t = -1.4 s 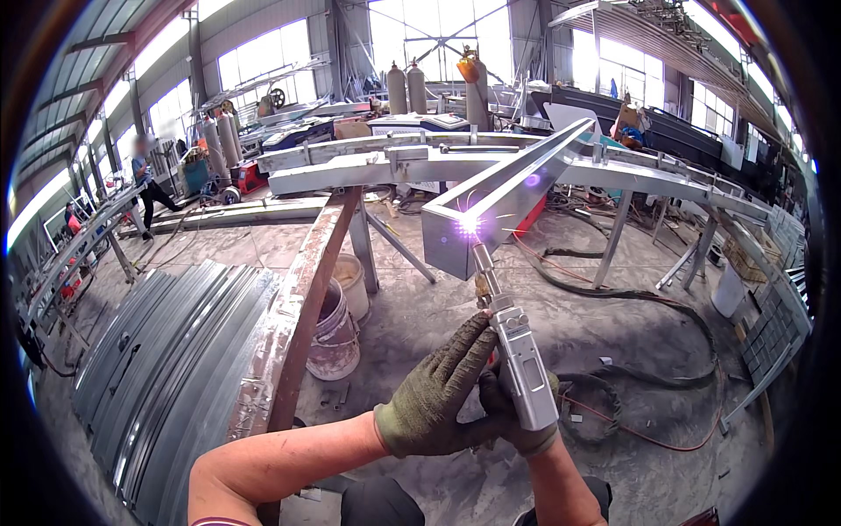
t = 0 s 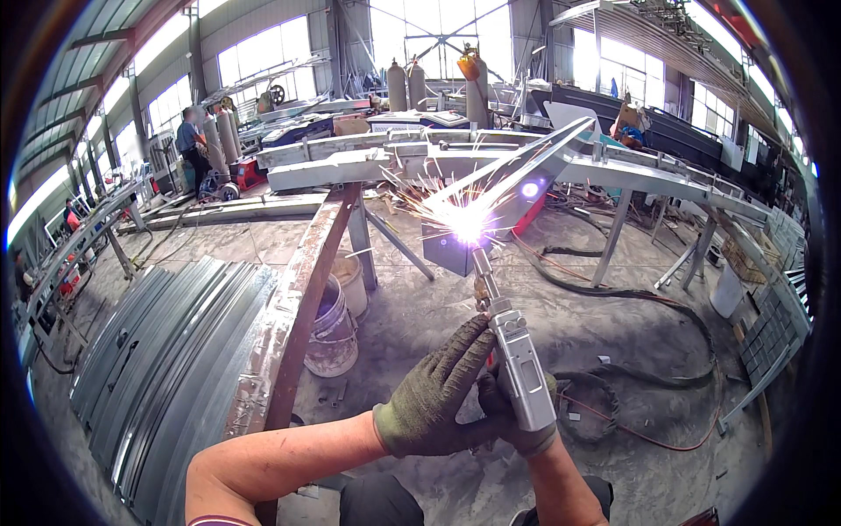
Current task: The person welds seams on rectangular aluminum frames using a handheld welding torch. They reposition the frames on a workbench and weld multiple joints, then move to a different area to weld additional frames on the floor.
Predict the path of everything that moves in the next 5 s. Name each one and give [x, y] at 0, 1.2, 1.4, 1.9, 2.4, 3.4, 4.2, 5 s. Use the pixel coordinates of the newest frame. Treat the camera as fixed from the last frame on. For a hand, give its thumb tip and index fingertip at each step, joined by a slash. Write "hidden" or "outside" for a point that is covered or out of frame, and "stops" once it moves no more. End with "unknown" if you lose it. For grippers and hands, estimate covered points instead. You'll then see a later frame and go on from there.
silver handheld welding torch: [518, 352] [518, 357] [518, 358] [518, 361] [518, 364] [517, 369] [517, 374] [515, 377]
left hand: [500, 424]/[493, 328] [501, 425]/[492, 333] [502, 424]/[492, 335] [503, 422]/[494, 336] [503, 425]/[496, 340] [503, 427]/[495, 346] [505, 430]/[495, 350] [504, 430]/[495, 355]
right hand: [464, 417]/[488, 403] [474, 408]/[484, 403] [479, 398]/[487, 394] [476, 411]/[485, 404] [476, 410]/[485, 400] [483, 412]/[485, 405] stops

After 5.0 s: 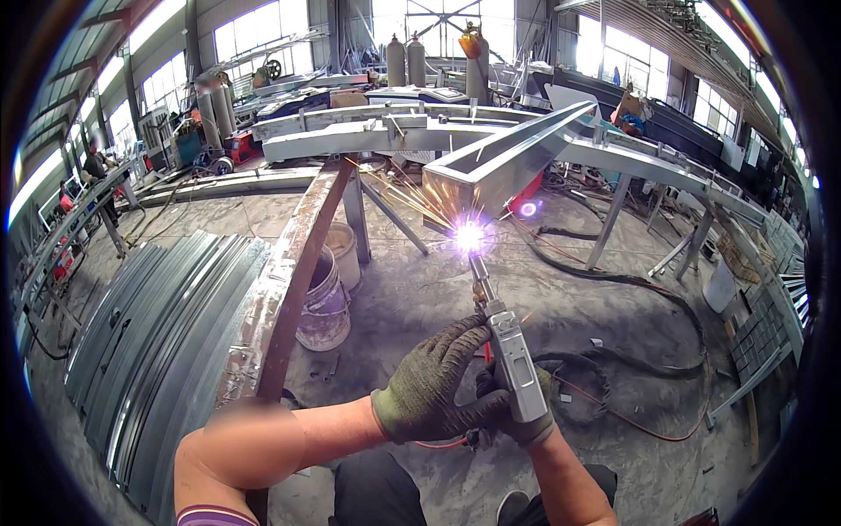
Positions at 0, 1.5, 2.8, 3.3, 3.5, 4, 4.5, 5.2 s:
silver handheld welding torch: [513, 351] [517, 345] [572, 302] [573, 305] [556, 312] [566, 311] [581, 299] [511, 320]
long rectangular aluminum frame: [509, 160] [509, 160] [515, 152] [526, 156] [525, 154] [516, 145] [509, 157] [497, 158]
left hand: [501, 405]/[494, 326] [473, 371]/[470, 340] [455, 187]/[452, 165] [502, 200]/[469, 164] [479, 200]/[438, 168] [452, 179]/[452, 139] [481, 193]/[489, 155] [492, 368]/[473, 282]
right hand: [475, 393]/[481, 387] [492, 376]/[499, 369] [541, 332]/[547, 322] [542, 339]/[549, 326] [530, 339]/[535, 331] [537, 338]/[545, 328] [546, 329]/[553, 317] [470, 358]/[478, 335]

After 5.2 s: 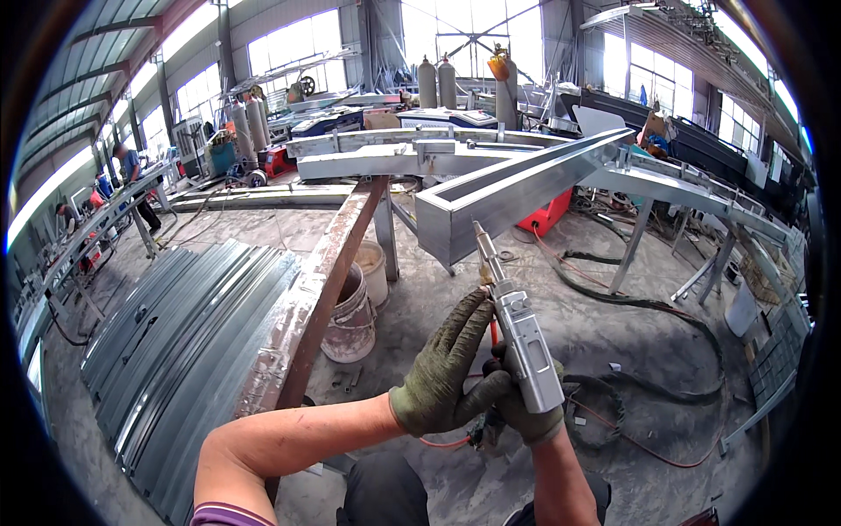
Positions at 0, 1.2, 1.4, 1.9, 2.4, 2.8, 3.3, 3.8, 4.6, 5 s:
silver handheld welding torch: [524, 339] [507, 334] [506, 334] [506, 334] [507, 336] [508, 337] [508, 339] [508, 340] stops
left hand: [503, 383]/[490, 303] [499, 377]/[468, 296] [499, 377]/[469, 295] [499, 377]/[470, 296] [500, 376]/[473, 297] [502, 379]/[473, 300] [501, 381]/[474, 302] [502, 382]/[473, 305] stops
right hand: [485, 374]/[493, 353] [472, 366]/[477, 362] [469, 367]/[477, 365] [471, 367]/[477, 365] [470, 369]/[478, 354] [473, 369]/[478, 356] [473, 372]/[481, 368] [472, 383]/[479, 373] [471, 391]/[476, 381] [473, 392]/[477, 382]

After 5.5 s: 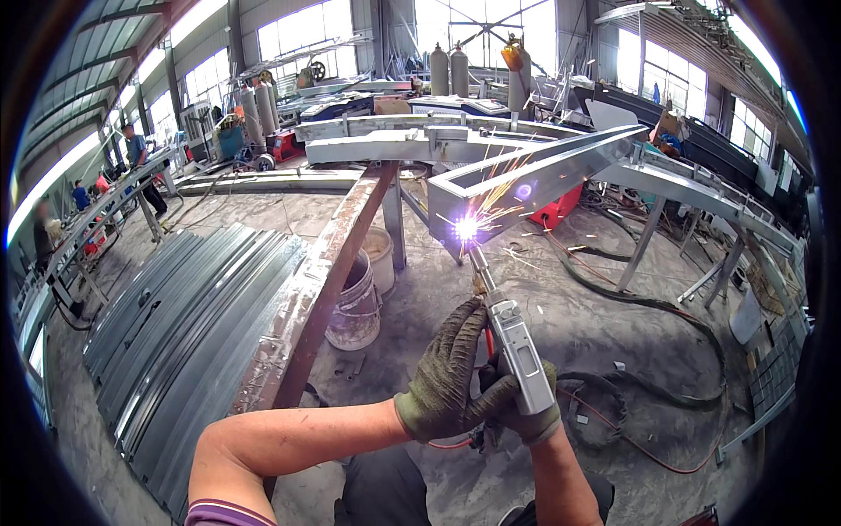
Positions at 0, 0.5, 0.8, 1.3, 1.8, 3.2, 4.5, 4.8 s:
right hand: [483, 377]/[488, 373] [484, 378]/[490, 372] [482, 383]/[490, 374] [481, 387]/[489, 372] [482, 390]/[486, 381] [470, 389]/[481, 379] stops

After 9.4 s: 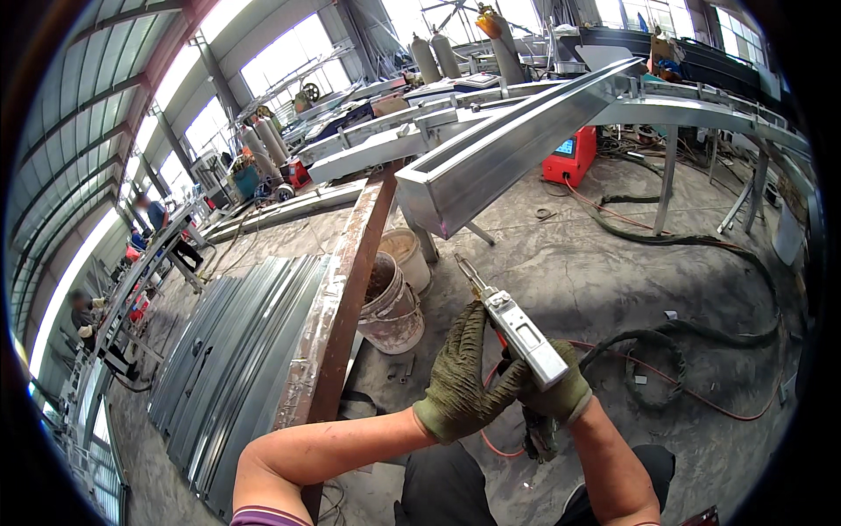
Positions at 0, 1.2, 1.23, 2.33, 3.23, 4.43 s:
silver handheld welding torch: [520, 333] [519, 327] [519, 327] [518, 331] [530, 309] [528, 297]
left hand: [521, 368]/[486, 301] [512, 367]/[482, 295] [511, 367]/[482, 296] [517, 371]/[483, 302] [337, 318]/[296, 300] [338, 326]/[299, 313]
right hand: [499, 380]/[506, 363] [495, 375]/[502, 358] [495, 376]/[502, 358] [497, 379]/[503, 364] [510, 350]/[513, 342] [506, 336]/[506, 322]

